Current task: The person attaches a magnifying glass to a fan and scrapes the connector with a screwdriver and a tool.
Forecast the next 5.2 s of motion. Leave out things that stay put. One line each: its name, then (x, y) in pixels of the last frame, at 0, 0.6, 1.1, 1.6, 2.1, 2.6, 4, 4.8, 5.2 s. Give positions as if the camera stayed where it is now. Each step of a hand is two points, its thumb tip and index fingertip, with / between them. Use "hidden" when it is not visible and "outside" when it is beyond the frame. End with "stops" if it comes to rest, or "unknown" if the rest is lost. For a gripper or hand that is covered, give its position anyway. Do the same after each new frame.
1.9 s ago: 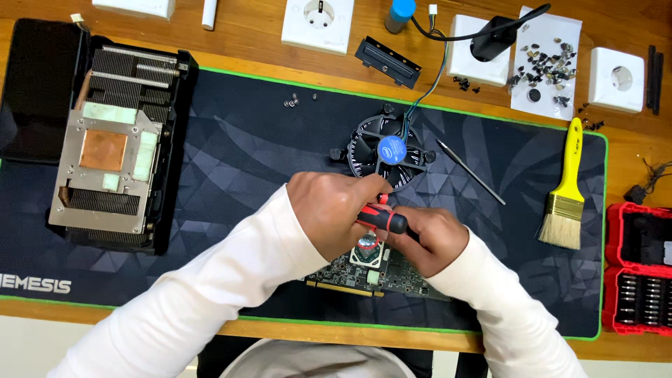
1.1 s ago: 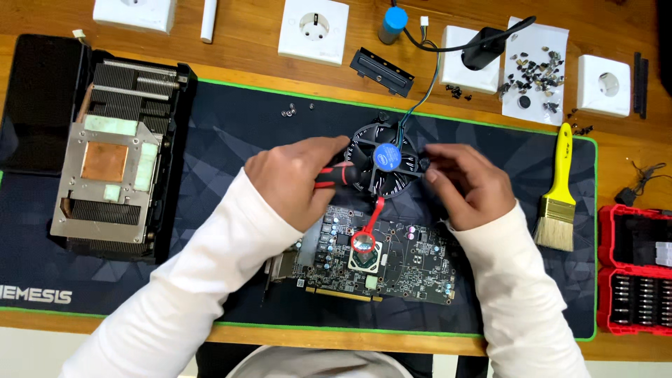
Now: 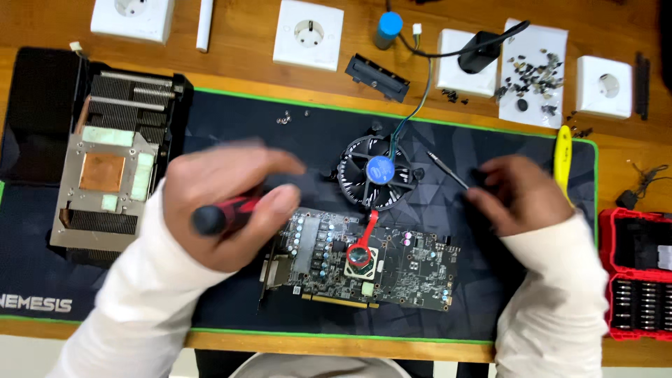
red and black screwdriver: (233, 211) (292, 281) (220, 199) (93, 52) (303, 208) (312, 216) (323, 206) stops
thin silver metal tool: (452, 173) (536, 173) (633, 165) outside (476, 236) (438, 222) (422, 188) stops
left hand: (287, 191)/(299, 184) (320, 284)/(315, 268) (13, 45)/(44, 68) (171, 59)/(190, 94) (329, 227)/(328, 220) (331, 235)/(327, 219) (344, 225)/(340, 217) stops
right hand: (472, 196)/(483, 170) (532, 172)/(541, 166) unknown

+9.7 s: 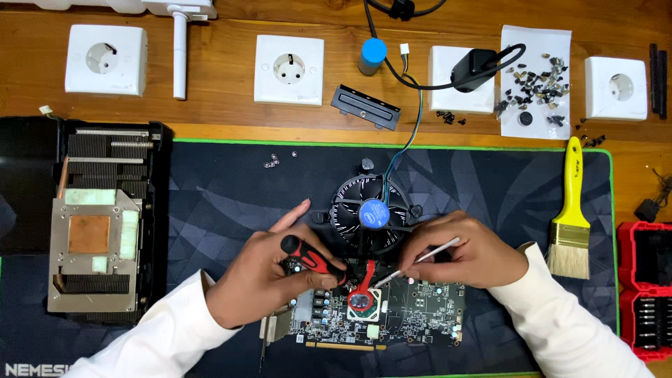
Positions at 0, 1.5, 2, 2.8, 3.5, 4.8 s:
red and black screwdriver: (314, 260) (231, 240) (169, 257) (137, 228) (138, 243) (192, 209)
thin silver metal tool: (417, 261) (501, 204) (501, 203) (496, 205) (509, 223) (538, 210)
left hand: (338, 278)/(336, 276) (245, 237)/(248, 212) (195, 240)/(193, 213) (189, 240)/(223, 236) (178, 233)/(161, 214) (38, 269)/(137, 239)
right hand: (406, 272)/(404, 269) (479, 205)/(468, 200) (482, 205)/(463, 203) (475, 208)/(457, 207) (504, 209)/(480, 201) (637, 225)/(576, 205)

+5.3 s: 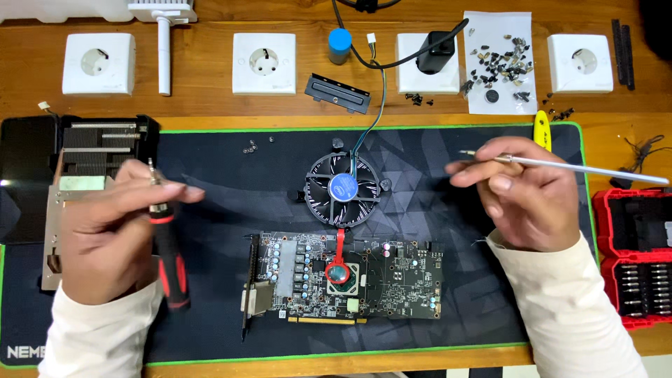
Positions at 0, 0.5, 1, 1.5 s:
red and black screwdriver: (165, 236) (132, 147) (87, 199) (182, 192)
thin silver metal tool: (562, 166) (522, 165) (476, 179) (458, 182)
left hand: (163, 211)/(179, 187) (155, 188)/(184, 187) (183, 192)/(184, 188) (200, 198)/(199, 183)
right hand: (502, 178)/(483, 154) (489, 165)/(450, 162) (440, 188)/(444, 189) (443, 186)/(444, 182)

